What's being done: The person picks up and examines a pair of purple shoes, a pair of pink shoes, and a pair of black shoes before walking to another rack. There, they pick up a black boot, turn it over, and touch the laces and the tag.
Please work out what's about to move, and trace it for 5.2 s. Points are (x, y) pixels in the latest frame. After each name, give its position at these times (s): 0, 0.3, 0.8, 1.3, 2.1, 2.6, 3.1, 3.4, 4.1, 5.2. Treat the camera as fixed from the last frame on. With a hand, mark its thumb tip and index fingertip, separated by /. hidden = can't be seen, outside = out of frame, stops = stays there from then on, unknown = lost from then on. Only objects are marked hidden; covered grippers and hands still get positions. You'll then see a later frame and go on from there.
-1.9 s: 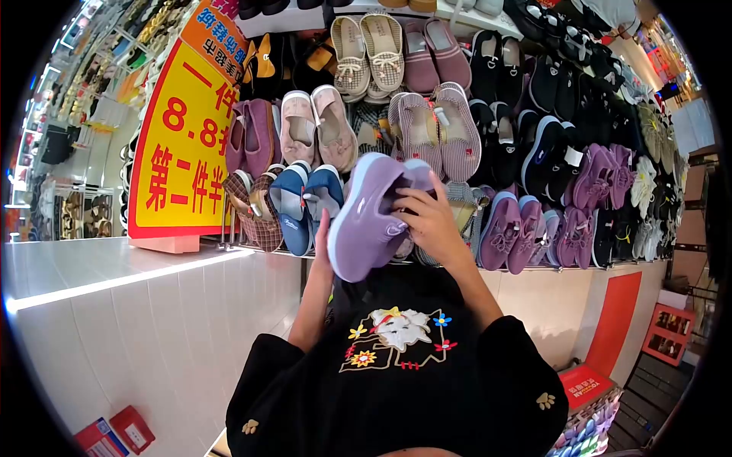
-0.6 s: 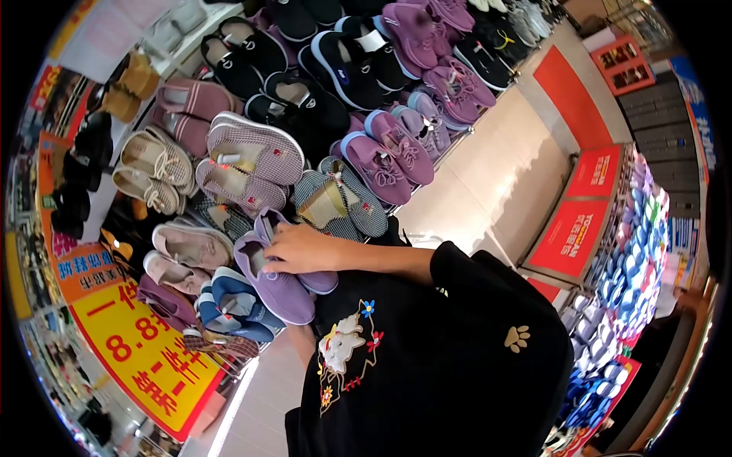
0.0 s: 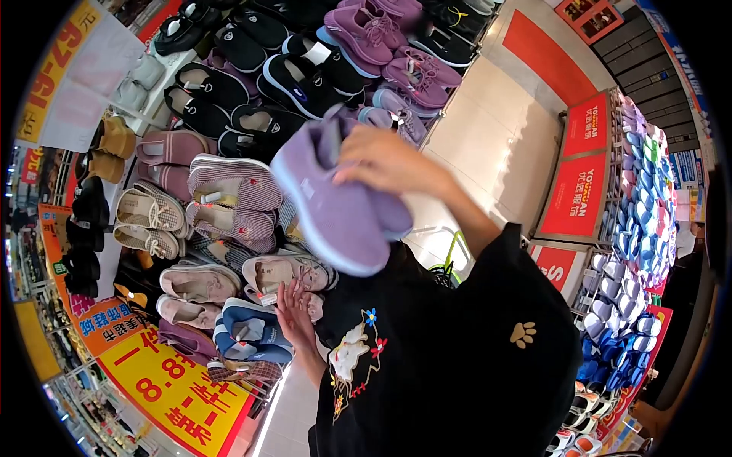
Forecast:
pair of lavender slip-on shoes: (339, 194) (410, 102) (402, 107) (390, 110) stops
left hand: (275, 308)/(282, 282) (287, 298)/(292, 277) (307, 288)/(312, 278) (316, 284)/(311, 273) (328, 284)/(320, 279) (324, 300)/(317, 291) (274, 334)/(271, 325) (218, 362)/(218, 354) (138, 298)/(139, 306) (145, 326)/(143, 311)
right hand: (340, 183)/(344, 172) (395, 102)/(400, 94) (397, 103)/(398, 100) (392, 112)/(389, 103) (310, 274)/(301, 269) (299, 266)/(295, 266) (290, 284)/(288, 280) (259, 322)/(256, 316) (272, 333)/(269, 326) (270, 334)/(265, 330)

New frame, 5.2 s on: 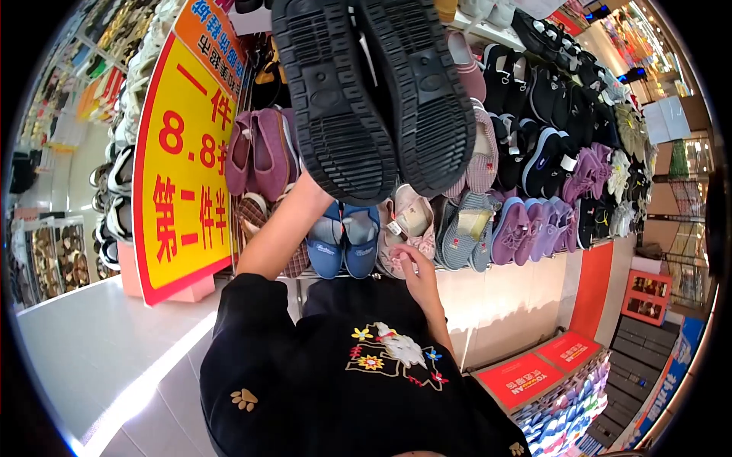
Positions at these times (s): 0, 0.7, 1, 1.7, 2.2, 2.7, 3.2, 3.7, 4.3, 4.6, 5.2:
pair of black strap shoes with yellow insoles: (375, 91) (449, 126) (470, 206) (416, 224) (418, 226) (420, 227) (422, 226) (417, 226) (412, 223) stops
left hand: (347, 108)/(363, 100) (421, 151)/(431, 136) (458, 219)/(465, 204) (417, 232)/(412, 220) (410, 238)/(414, 230) (412, 235)/(422, 225) (436, 234)/(433, 231) (431, 228)/(425, 226) (440, 234)/(435, 230) stops
right hand: (402, 257)/(396, 248) (442, 258)/(434, 250) (451, 259)/(445, 253) (429, 255)/(434, 236) (430, 239)/(437, 223) (446, 239)/(441, 240) (458, 242)/(445, 241) (430, 232)/(442, 228) (440, 233)/(439, 233) stops

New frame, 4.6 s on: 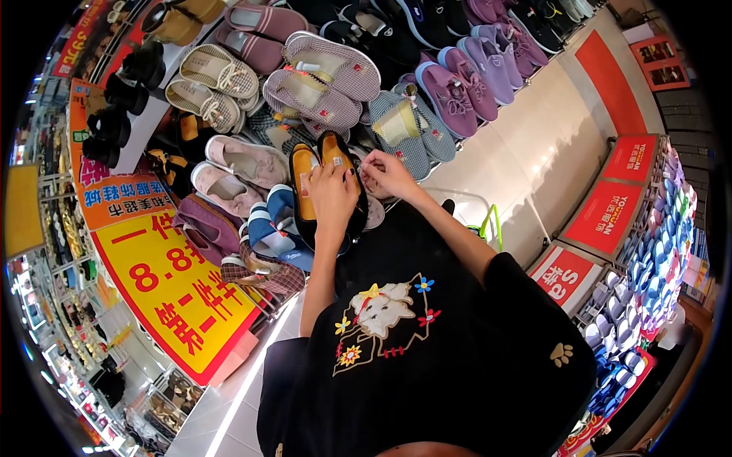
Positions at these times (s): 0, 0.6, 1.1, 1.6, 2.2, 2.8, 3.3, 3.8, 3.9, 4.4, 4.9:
left hand: (349, 172)/(346, 171) (353, 168)/(350, 169) (353, 166)/(349, 167) (354, 164)/(349, 169) (356, 171)/(348, 164) (355, 171)/(348, 162) (350, 175)/(346, 161) (310, 172)/(304, 161) (310, 178)/(306, 166) (309, 184)/(306, 179) (282, 192)/(285, 189)
right hand: (363, 166)/(363, 167) (365, 169)/(367, 168) (362, 168)/(365, 167) (364, 165)/(361, 171) (357, 160)/(353, 163) (360, 159)/(356, 164) (364, 165)/(351, 155) (343, 170)/(349, 159) (340, 171)/(347, 159) (332, 157)/(343, 149) (336, 159)/(347, 155)

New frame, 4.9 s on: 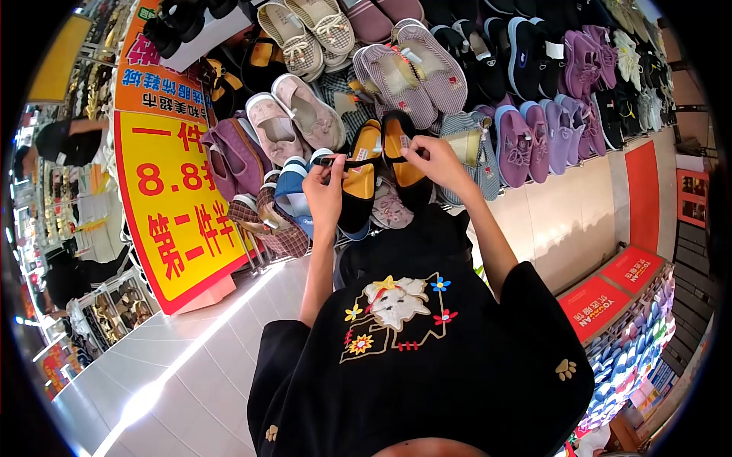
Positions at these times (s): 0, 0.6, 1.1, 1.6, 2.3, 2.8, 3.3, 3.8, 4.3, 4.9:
pair of black strap shoes with yellow insoles: (383, 169) (367, 166) (356, 177) (374, 165) (380, 161) stops
left hand: (340, 160)/(342, 158) (341, 173)/(344, 171) (340, 180)/(342, 177) (323, 170)/(326, 162) (361, 169)/(353, 160) (354, 166)/(352, 159) (350, 167)/(352, 159) (349, 168)/(348, 154) (350, 172)/(354, 161) (350, 171)/(353, 158)
right hand: (404, 154)/(415, 156) (356, 173)/(355, 170) (360, 179)/(365, 179) (376, 180)/(379, 177) (372, 172)/(381, 170) (372, 172)/(380, 171) (366, 169)/(373, 167) (360, 172)/(364, 165) (363, 172)/(368, 167) (366, 173)/(369, 167)

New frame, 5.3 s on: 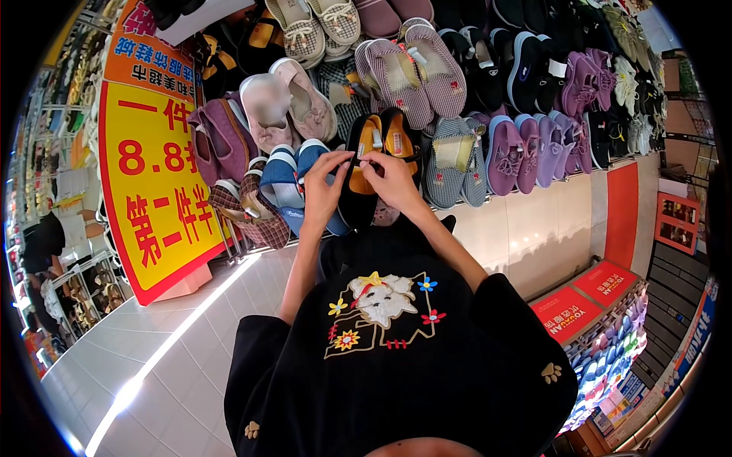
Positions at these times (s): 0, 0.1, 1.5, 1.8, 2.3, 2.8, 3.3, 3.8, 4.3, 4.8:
pair of black strap shoes with yellow insoles: (376, 159) (376, 159) (378, 163) (380, 169) (370, 117) (352, 158) (362, 152) (374, 154) (368, 156) (366, 155)
left hand: (347, 165)/(350, 152) (346, 165)/(349, 153) (358, 179)/(357, 168) (361, 183)/(361, 169) (341, 121)/(343, 104) (333, 131)/(331, 120) (333, 210)/(330, 182) (433, 445)/(454, 433) (444, 439)/outside outside
right hand: (363, 167)/(363, 159) (364, 166)/(363, 158) (368, 175)/(368, 173) (408, 171)/(406, 159) (396, 116)/(377, 91) (359, 133)/(342, 112) (366, 150)/(363, 134) (384, 143)/(390, 140) (380, 147)/(388, 142) (376, 146)/(386, 143)

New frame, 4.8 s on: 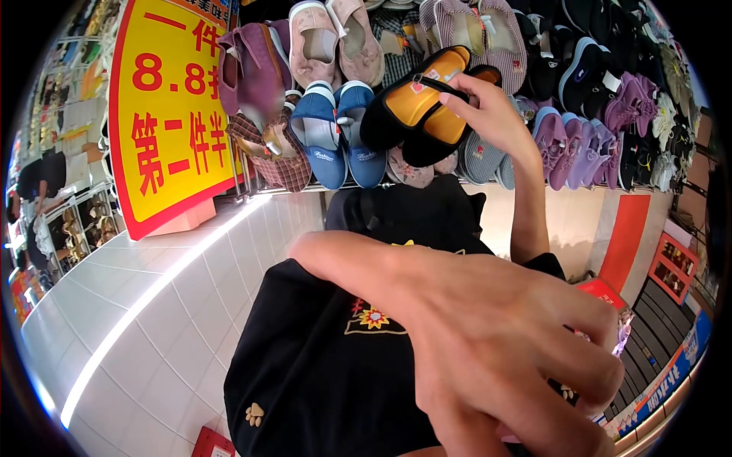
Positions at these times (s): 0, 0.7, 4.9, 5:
pair of black strap shoes with yellow insoles: (430, 105) (433, 100) (379, 104) (385, 107)
left hand: outside (512, 415)/(525, 407) unknown
right hand: (445, 98)/(452, 98) (448, 95)/(455, 96) (416, 171)/(456, 109) (422, 165)/(453, 105)

